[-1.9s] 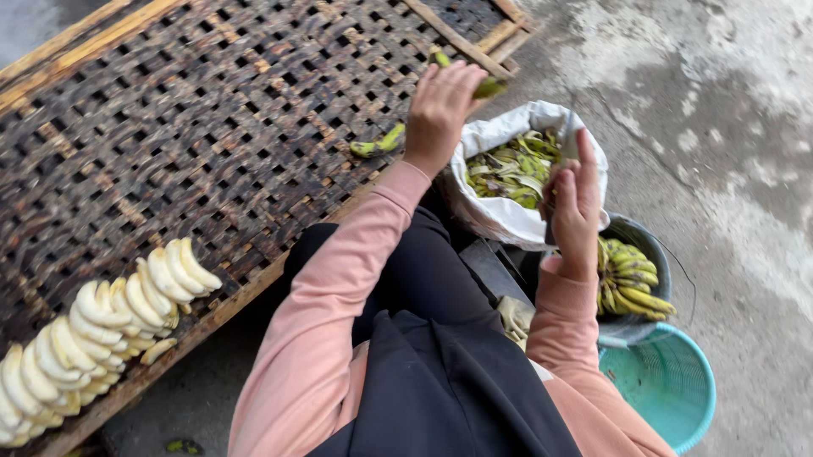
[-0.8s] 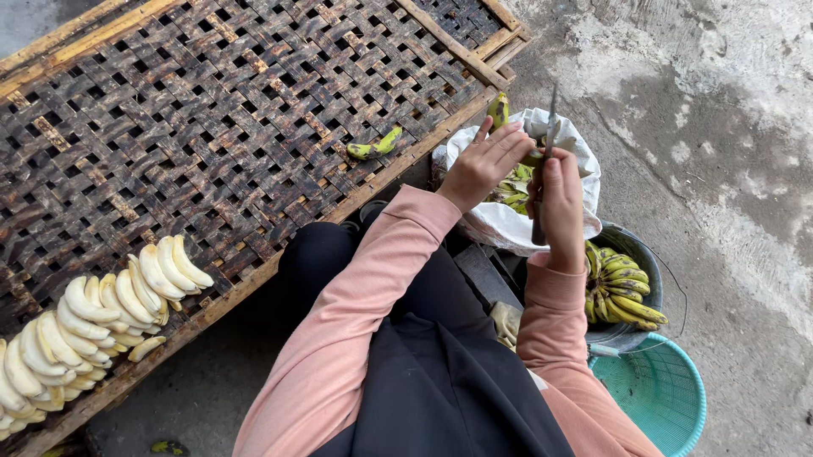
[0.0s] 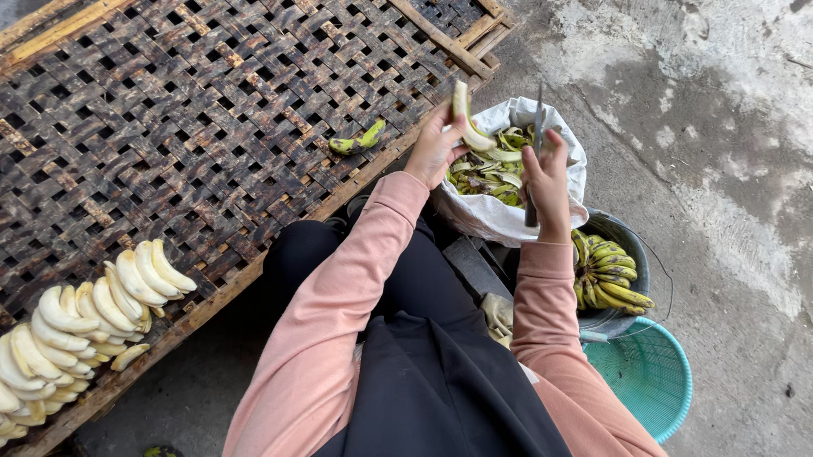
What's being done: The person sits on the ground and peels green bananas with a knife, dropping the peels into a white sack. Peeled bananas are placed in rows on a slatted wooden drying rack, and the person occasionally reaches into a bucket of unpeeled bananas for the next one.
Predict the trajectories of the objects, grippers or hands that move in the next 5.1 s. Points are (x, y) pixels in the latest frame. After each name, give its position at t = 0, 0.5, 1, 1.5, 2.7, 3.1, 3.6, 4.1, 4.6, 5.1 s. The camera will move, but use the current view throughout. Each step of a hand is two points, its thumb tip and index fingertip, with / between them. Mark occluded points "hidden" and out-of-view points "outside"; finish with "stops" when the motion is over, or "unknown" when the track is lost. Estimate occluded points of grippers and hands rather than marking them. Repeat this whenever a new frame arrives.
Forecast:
kitchen knife: (537, 140) (538, 106) (555, 148) (520, 139) (527, 113) (468, 173) (441, 167) (447, 163) (443, 146) (415, 99)
small banana: (467, 124) (487, 139) (446, 128) (491, 133) (502, 131) (438, 134) (438, 131) (443, 138) (448, 144) (429, 129)
left hand: (465, 115)/(470, 100) (479, 127)/(492, 124) (448, 109)/(444, 100) (494, 143)/(490, 123) (474, 117)/(471, 113) (413, 103)/(439, 102) (407, 92)/(430, 92) (416, 99)/(439, 105) (434, 111)/(450, 118) (414, 95)/(437, 90)
right hand: (529, 151)/(543, 136) (510, 124)/(512, 121) (525, 154)/(530, 150) (490, 136)/(501, 119) (491, 142)/(502, 127) (479, 177)/(483, 141) (456, 189)/(455, 156) (456, 178)/(456, 143) (454, 165)/(456, 133) (437, 148)/(438, 107)

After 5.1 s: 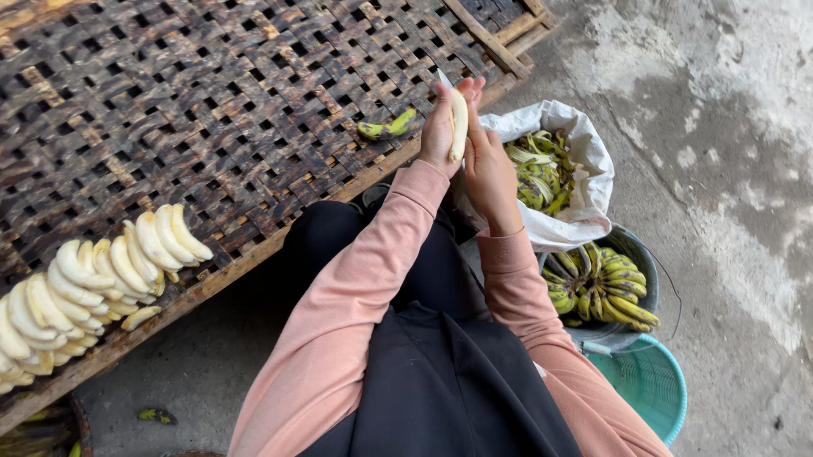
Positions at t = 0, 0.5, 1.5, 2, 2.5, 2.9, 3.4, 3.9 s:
kitchen knife: (451, 91) (454, 86) (568, 177) (561, 147) (575, 152) (567, 173) (551, 145) (565, 148)
small banana: (459, 123) (215, 145) hidden hidden hidden hidden hidden hidden
small banana: (387, 128) (387, 128) (390, 119) (528, 119) (528, 130) (489, 113) (511, 125) (514, 131)
left hand: (448, 88)/(472, 85) (216, 126)/(202, 118) (416, 133)/(405, 110) (541, 144)/(555, 130) (530, 154)/(550, 138) (473, 92)/(488, 79) (507, 121)/(510, 99) (511, 136)/(508, 106)
right hand: (467, 143)/(473, 102) (469, 130)/(481, 76) (562, 202)/(596, 178) (560, 170)/(583, 136) (589, 159)/(559, 154) (577, 164)/(562, 172) (529, 147)/(538, 148) (543, 158)/(549, 141)

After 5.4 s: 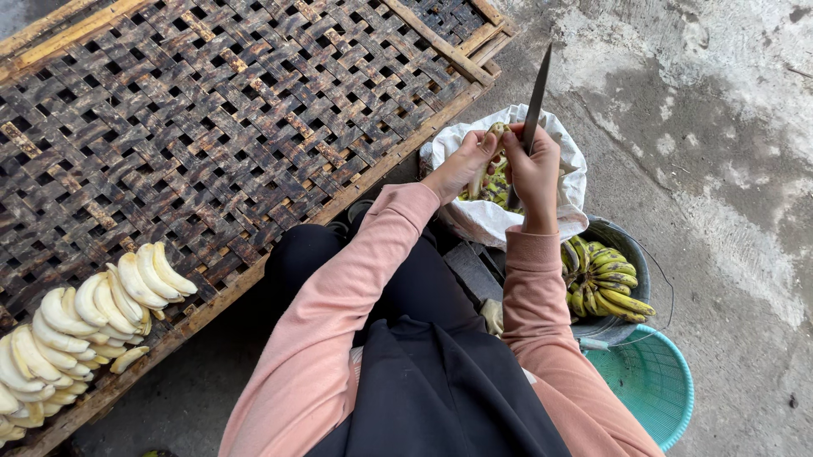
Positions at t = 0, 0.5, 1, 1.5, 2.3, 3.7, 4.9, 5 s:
kitchen knife: (531, 121) (539, 137) (558, 155) (508, 149) (642, 116) (460, 166) (467, 136) (467, 136)
small banana: (486, 152) (487, 151) (454, 138) (470, 134) (506, 132) (456, 128) (474, 144) (474, 144)
left hand: (489, 137)/(494, 142) (480, 131)/(484, 135) (438, 115)/(454, 124) (453, 118)/(457, 118) (491, 159)/(505, 141) (430, 94)/(448, 92) (464, 119)/(475, 113) (464, 122)/(477, 112)
right hand: (508, 132)/(508, 131) (511, 142)/(509, 140) (534, 150)/(535, 147) (473, 168)/(491, 152) (607, 122)/(604, 124) (471, 190)/(473, 153) (478, 159)/(479, 127) (477, 158)/(477, 126)

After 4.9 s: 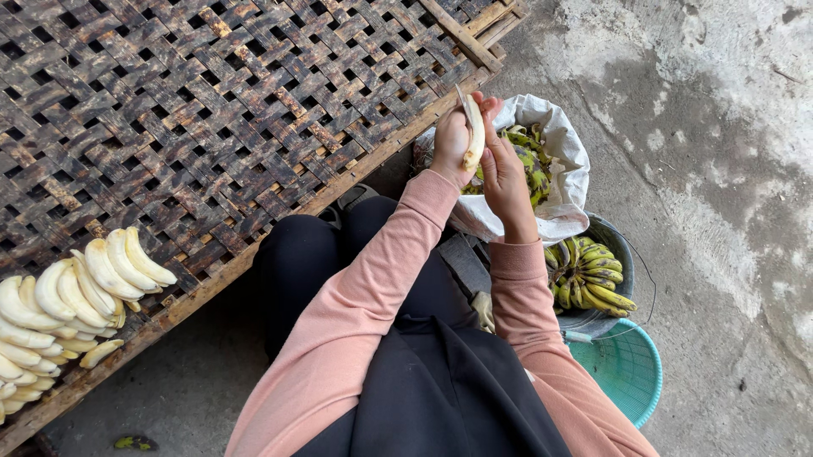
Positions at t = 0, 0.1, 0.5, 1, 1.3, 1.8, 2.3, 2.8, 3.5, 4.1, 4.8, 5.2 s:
kitchen knife: (471, 124) (471, 124) (490, 87) (568, 174) (635, 256) (609, 334) (571, 269) (573, 267) (575, 269) (598, 264) (575, 96) (398, 43)
small banana: (475, 132) (475, 132) (457, 121) (79, 246) (62, 263) hidden hidden hidden hidden hidden hidden hidden
bunch of green bananas: (579, 269) (579, 269) (579, 269) (579, 269) (579, 269) (579, 269) (573, 268) (570, 267) (570, 267) (569, 269) (519, 129) (406, 39)
left hand: (467, 105)/(479, 99) (466, 108)/(480, 98) (461, 81)/(476, 67) (80, 209)/(80, 198) (54, 218)/(56, 219) (261, 120)/(255, 130) (498, 112)/(498, 116) (453, 103)/(453, 96) (441, 99)/(439, 90) (351, 83)/(347, 77) (312, 108)/(302, 100) (297, 98)/(281, 93)
right hand: (481, 150)/(485, 116) (480, 149)/(483, 115) (511, 124)/(517, 76) (566, 198)/(601, 165) (622, 279)/(666, 265) (604, 320)/(612, 318) (561, 271)/(567, 272) (549, 265)/(543, 266) (543, 262)/(551, 266) (575, 268)/(575, 270) (550, 118)/(556, 102) (415, 43)/(413, 27)

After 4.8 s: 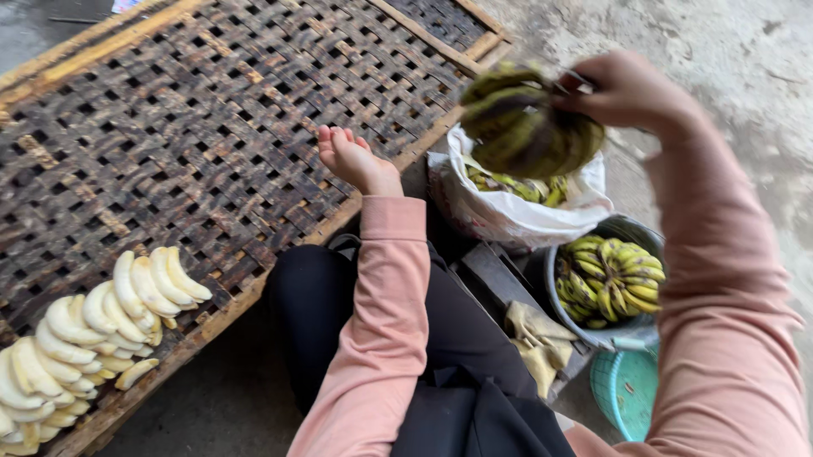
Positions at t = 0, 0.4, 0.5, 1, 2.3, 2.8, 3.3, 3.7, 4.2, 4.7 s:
kitchen knife: (578, 83) (407, 69) (409, 68) (603, 157) (526, 175) (558, 150) (539, 199) (554, 127) (570, 128) (555, 157)
bunch of green bananas: (530, 122) (415, 64) (412, 70) (425, 77) stops
small banana: hidden hidden hidden (381, 99) (525, 157) (513, 170) (486, 153) (508, 161) (512, 161) (470, 135)
left hand: (334, 132)/(325, 126) (321, 123)/(306, 122) (319, 114)/(306, 113) (403, 117)/(398, 90) (515, 144)/(528, 148) (511, 161)/(522, 146) (494, 146)/(494, 132) (518, 157)/(516, 139) (509, 142)/(518, 136) (465, 117)/(465, 112)
right hand: (558, 106)/(561, 93) (423, 66)/(420, 53) (419, 80)/(414, 55) (565, 170)/(568, 155) (526, 191)/(555, 154) (559, 125)/(546, 133) (538, 145)/(547, 145) (523, 143)/(527, 135) (538, 143)/(535, 137) (532, 165)/(532, 153)

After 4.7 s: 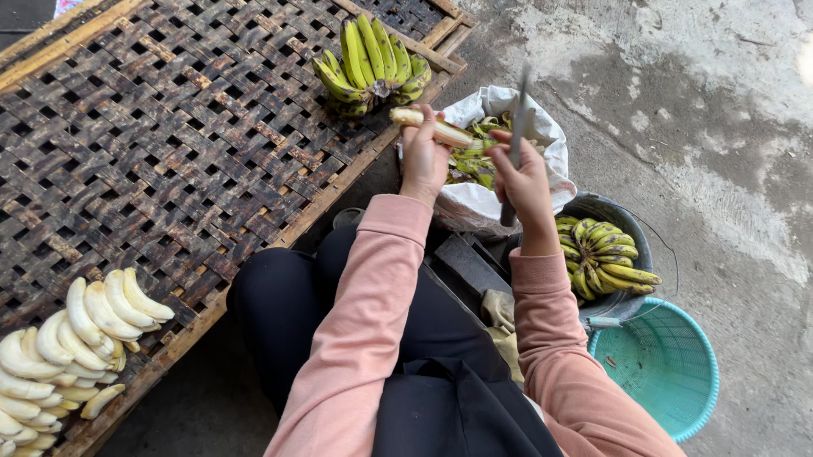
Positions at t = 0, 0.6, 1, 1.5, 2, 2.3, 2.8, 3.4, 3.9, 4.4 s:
kitchen knife: (517, 142) (504, 114) (565, 140) (538, 194) (578, 228) (597, 269) (686, 300) (574, 156) (453, 141) (437, 159)
small banana: (431, 126) (457, 158) (453, 150) (411, 143) (401, 149) (416, 170) (426, 155) (381, 80) (437, 100) (427, 126)
left hand: (424, 108)/(425, 102) (481, 155)/(473, 137) (451, 121)/(459, 121) (386, 109)/(401, 102) (354, 109)/(375, 98) (372, 115)/(388, 128) (386, 99)/(403, 112) (342, 38)/(363, 34) (419, 59)/(436, 57) (406, 80)/(422, 81)
right hand: (494, 152)/(494, 140) (508, 132)/(510, 132) (552, 125)/(550, 124) (550, 211)/(532, 171) (586, 236)/(572, 204) (608, 274)/(592, 240) (709, 312)/(689, 270) (605, 182)/(575, 122) (469, 174)/(462, 131) (449, 182)/(450, 145)

